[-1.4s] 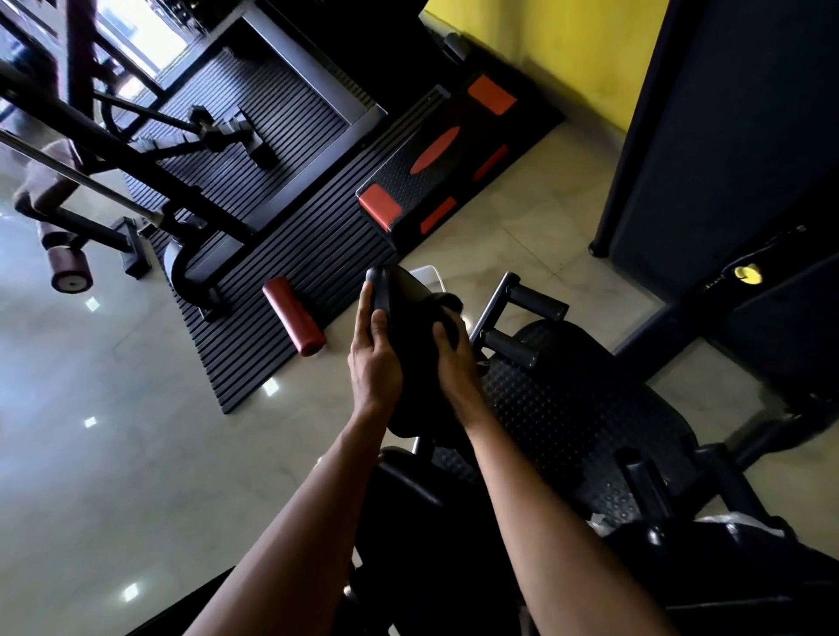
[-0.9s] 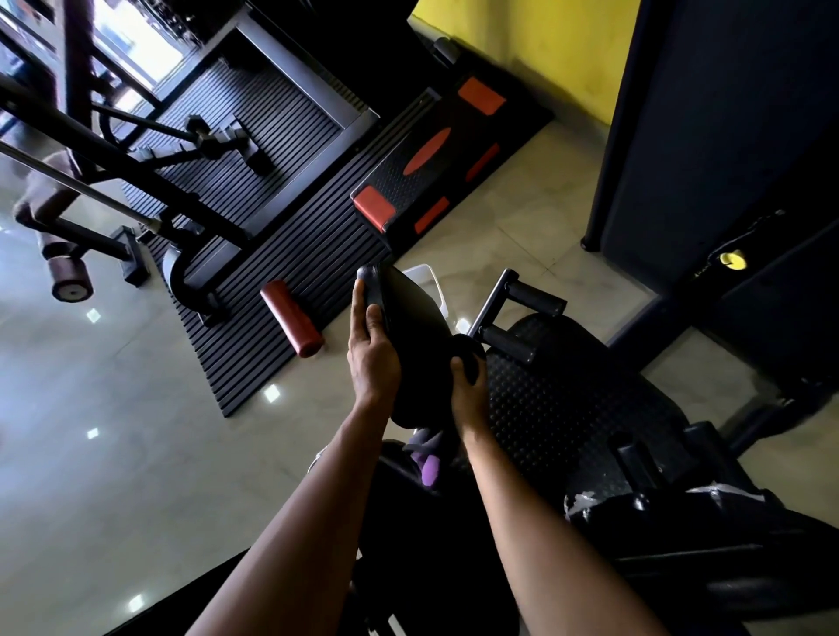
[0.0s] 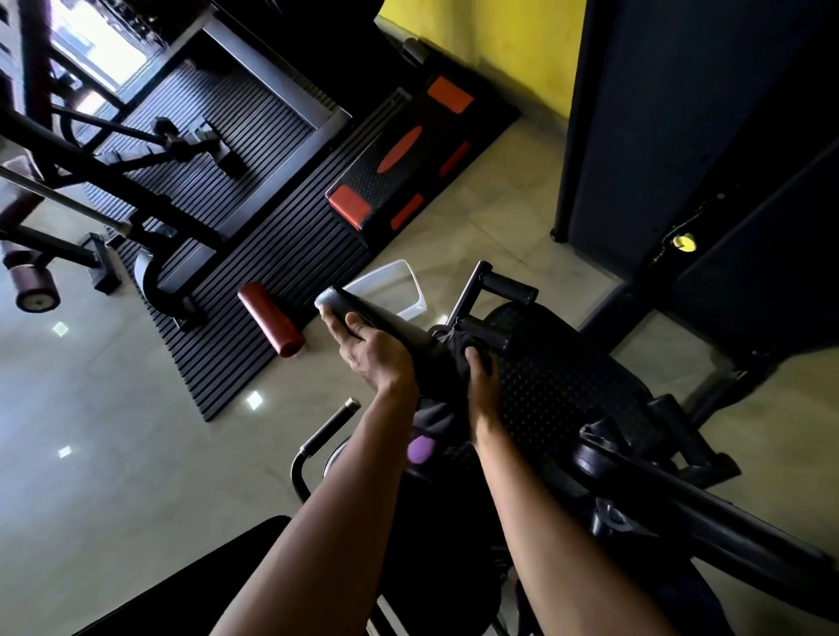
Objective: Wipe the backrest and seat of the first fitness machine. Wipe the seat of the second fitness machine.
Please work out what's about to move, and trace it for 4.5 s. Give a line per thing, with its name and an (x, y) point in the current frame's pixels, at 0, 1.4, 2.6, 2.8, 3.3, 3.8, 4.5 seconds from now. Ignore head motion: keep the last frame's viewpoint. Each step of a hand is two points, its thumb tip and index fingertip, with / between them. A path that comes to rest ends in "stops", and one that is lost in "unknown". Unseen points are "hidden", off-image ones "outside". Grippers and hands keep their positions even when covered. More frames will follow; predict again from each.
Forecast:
purple and dark gray cleaning cloth: (450, 387) (450, 385) (577, 499) (670, 590) outside outside hidden
left hand: (345, 319)/(321, 311) (345, 313)/(326, 297) (476, 475)/(461, 442) (534, 543)/(515, 494) outside outside unknown
right hand: (462, 345)/(460, 348) (445, 348)/(458, 340) (546, 469)/(562, 429) (638, 551)/(651, 489) outside unknown

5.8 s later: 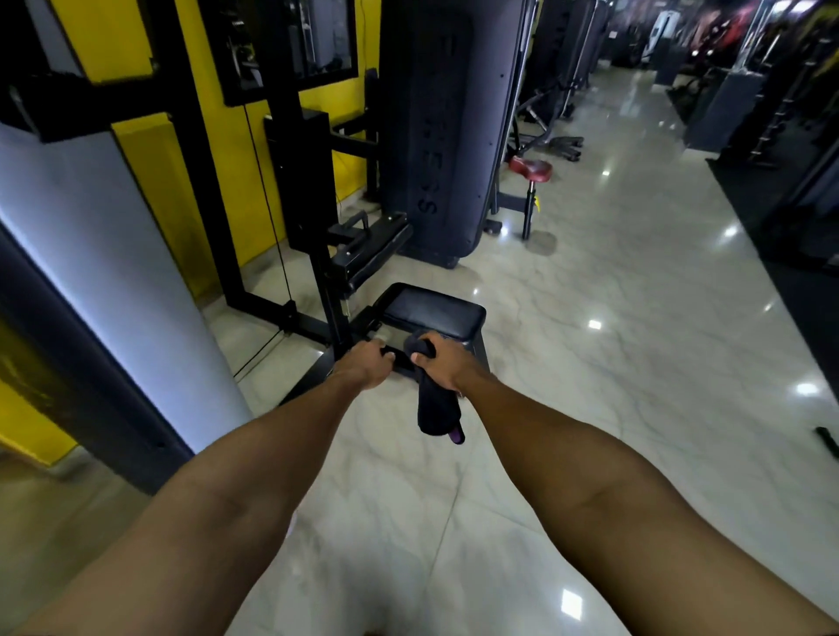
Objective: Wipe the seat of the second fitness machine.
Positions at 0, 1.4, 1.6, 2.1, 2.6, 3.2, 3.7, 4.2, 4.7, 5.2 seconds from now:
purple and dark gray cleaning cloth: (435, 391) (415, 293) (404, 291) (398, 306) (403, 306) (410, 309) (406, 304) (404, 292) stops
left hand: (392, 354)/(381, 346) (389, 291)/(384, 293) (385, 294)/(381, 296) (381, 308)/(375, 304) (383, 309)/(377, 306) stops
right hand: (412, 356)/(420, 341) (402, 281)/(407, 277) (395, 283)/(400, 279) (385, 313)/(388, 307) (405, 303)/(400, 297) (406, 306)/(399, 301) (396, 292)/(390, 286) (406, 302)/(394, 285) (401, 300)/(396, 289) (406, 300)/(400, 295)

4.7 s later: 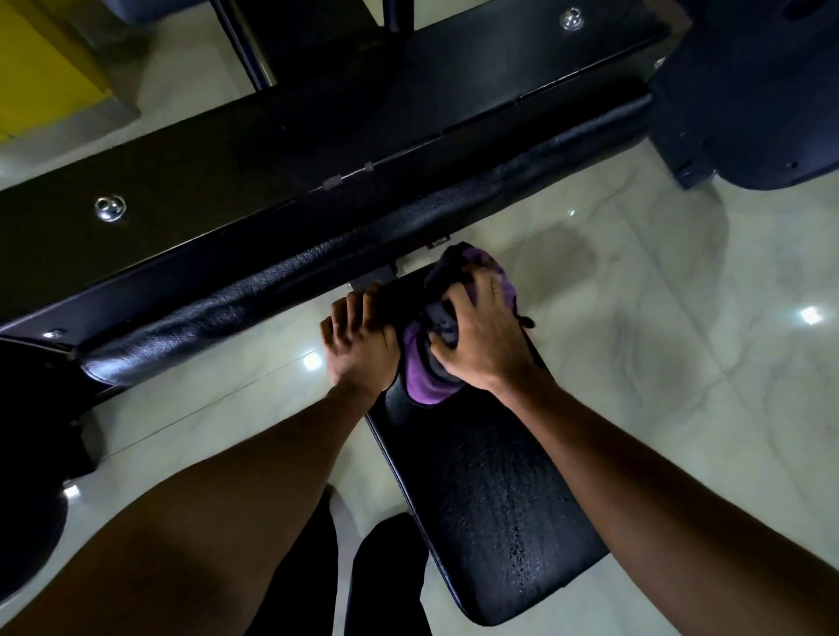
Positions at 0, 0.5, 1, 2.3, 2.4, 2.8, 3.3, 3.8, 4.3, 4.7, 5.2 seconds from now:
purple and dark gray cleaning cloth: (452, 325) (461, 338) (460, 339) (499, 363) (487, 346) (516, 406) (533, 434) (543, 419) (531, 421) (494, 425) (471, 444)
left hand: (384, 324)/(370, 296) (383, 319)/(370, 295) (381, 319)/(369, 294) (384, 324)/(375, 287) (387, 333)/(392, 295) (455, 346)/(473, 321) (484, 344)/(507, 319) (472, 342)/(503, 314) (471, 342)/(503, 317) (471, 344)/(500, 318) (432, 390)/(467, 371)
right hand: (429, 340)/(443, 294) (432, 363)/(439, 319) (451, 330)/(491, 283) (477, 347)/(512, 322) (452, 338)/(488, 308) (478, 392)/(522, 358) (495, 426)/(548, 386) (531, 405)/(575, 374) (522, 403)/(571, 386) (436, 408)/(490, 383) (404, 426)/(472, 402)

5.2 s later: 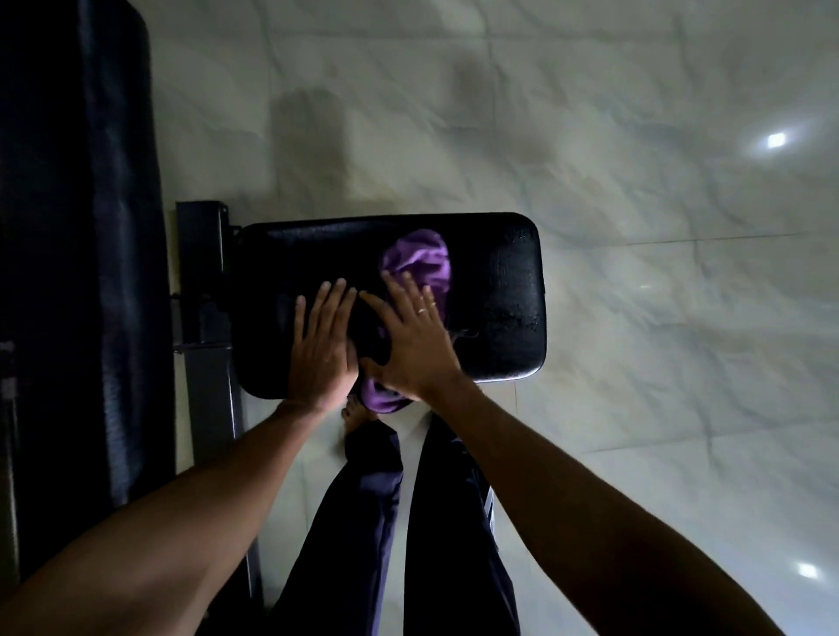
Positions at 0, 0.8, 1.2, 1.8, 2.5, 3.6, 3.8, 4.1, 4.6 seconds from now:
purple and dark gray cleaning cloth: (408, 315) (445, 325) (454, 335) (506, 313) (518, 300) (513, 270) (512, 272) (516, 329) (595, 344)
left hand: (347, 328)/(345, 289) (351, 328)/(346, 290) (386, 336)/(394, 294) (428, 304)/(443, 265) (462, 255)/(470, 215) (458, 253)/(468, 214) (456, 256)/(466, 216) (459, 253)/(467, 215) (484, 258)/(486, 217)
right hand: (367, 365)/(373, 297) (435, 387)/(425, 332) (424, 389)/(422, 328) (456, 328)/(479, 275) (481, 302)/(515, 253) (501, 248)/(545, 225) (502, 259)/(547, 233) (512, 310)/(560, 295) (586, 319)/(627, 270)

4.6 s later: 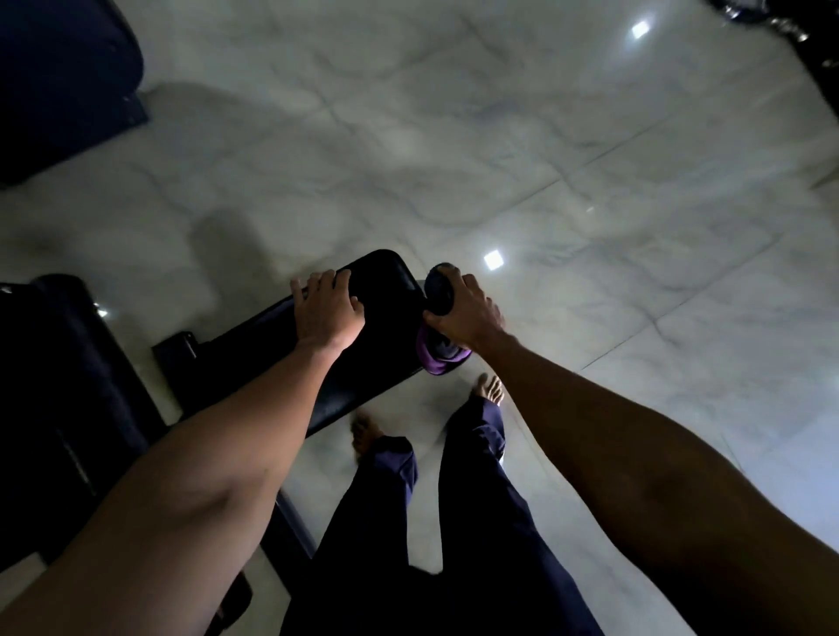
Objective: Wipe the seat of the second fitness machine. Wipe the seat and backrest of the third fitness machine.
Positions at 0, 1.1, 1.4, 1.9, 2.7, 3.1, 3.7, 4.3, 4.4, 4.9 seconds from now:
purple and dark gray cleaning cloth: (442, 323) outside outside outside outside outside outside outside outside outside
left hand: (351, 302)/(343, 275) outside outside outside outside outside outside outside outside outside
right hand: (425, 311)/(441, 266) outside outside outside outside outside outside outside outside outside

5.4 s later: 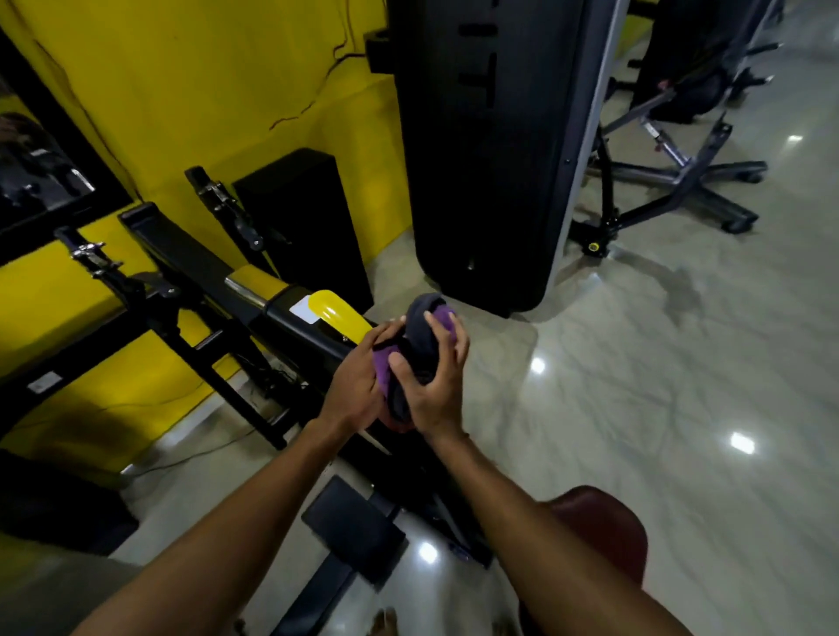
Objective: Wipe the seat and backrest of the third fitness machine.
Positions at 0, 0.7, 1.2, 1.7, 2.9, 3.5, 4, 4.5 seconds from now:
purple and dark gray cleaning cloth: (413, 354) (421, 347) (429, 363) (420, 383) (431, 397) (434, 379) (432, 350) (442, 386)
left hand: (396, 349)/(401, 316) (409, 331)/(426, 317) stops
right hand: (396, 347)/(421, 313) (430, 333)/(443, 313) (427, 359)/(448, 339) (397, 388)/(426, 359) (403, 402)/(433, 380) (417, 385)/(436, 353) (441, 328)/(427, 310) (450, 356)/(439, 355)

